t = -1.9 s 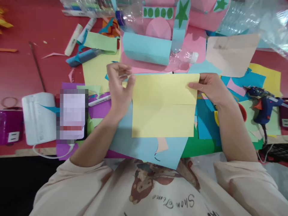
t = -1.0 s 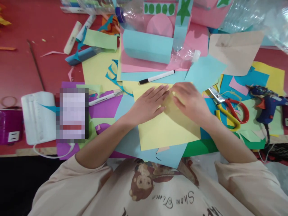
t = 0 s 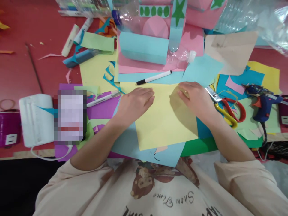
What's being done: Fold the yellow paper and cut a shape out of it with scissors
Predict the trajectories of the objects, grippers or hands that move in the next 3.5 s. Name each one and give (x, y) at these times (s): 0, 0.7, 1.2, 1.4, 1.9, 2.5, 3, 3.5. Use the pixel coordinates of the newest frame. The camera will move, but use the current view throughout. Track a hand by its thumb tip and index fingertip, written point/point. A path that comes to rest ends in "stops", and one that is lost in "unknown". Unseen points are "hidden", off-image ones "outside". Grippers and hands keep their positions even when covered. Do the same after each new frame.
pale yellow paper sheet: (165, 117) (165, 116) (166, 115) (166, 114) (166, 115) (166, 120) (165, 121) (133, 77)
left hand: (152, 96)/(154, 96) (139, 89)/(141, 91) (137, 91)/(139, 94) (136, 91)/(138, 95) (161, 111)/(161, 95) (163, 112)/(162, 90) (153, 107)/(160, 95) (91, 83)/(99, 83)
right hand: (180, 91)/(176, 93) (186, 83)/(190, 94) unknown

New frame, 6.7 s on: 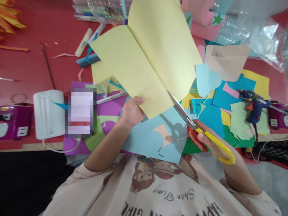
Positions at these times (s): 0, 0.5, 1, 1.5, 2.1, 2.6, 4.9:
pale yellow paper sheet: (151, 60) (151, 61) (160, 67) (160, 71) (157, 72) (158, 74) (163, 79)
left hand: (144, 100)/(151, 97) (144, 99)/(151, 95) (144, 99)/(150, 93) (144, 95)/(149, 93) (146, 97)/(149, 96) (146, 98)/(151, 96) (149, 105)/(155, 102)
right hand: (197, 134)/(187, 131) (193, 134)/(185, 127) (195, 134)/(189, 128) (199, 138)/(193, 132) (203, 142)/(190, 134) (197, 138)/(187, 132) unknown

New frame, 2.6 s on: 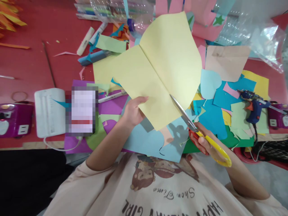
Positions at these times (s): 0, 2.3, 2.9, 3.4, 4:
pale yellow paper sheet: (160, 73) (165, 79) (168, 85) stops
left hand: (148, 97)/(152, 95) (151, 104)/(156, 101) (143, 92)/(151, 88) (144, 95)/(152, 93) (146, 98)/(154, 94)

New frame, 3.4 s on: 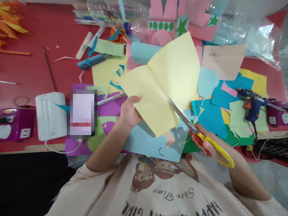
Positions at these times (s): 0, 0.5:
right hand: (201, 141)/(189, 133) (196, 139)/(187, 133)

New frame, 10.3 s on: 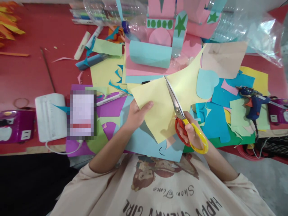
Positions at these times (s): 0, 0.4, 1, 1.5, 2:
pale yellow paper sheet: (166, 102) (123, 105) (130, 107) (142, 101) (160, 97)
scissors with red and yellow handles: hidden (202, 113) (222, 111) (194, 107) (198, 107)
left hand: (153, 102)/(152, 97) (119, 83)/(123, 87) (124, 84)/(124, 85) (135, 87)/(136, 89) (153, 85)/(160, 85)

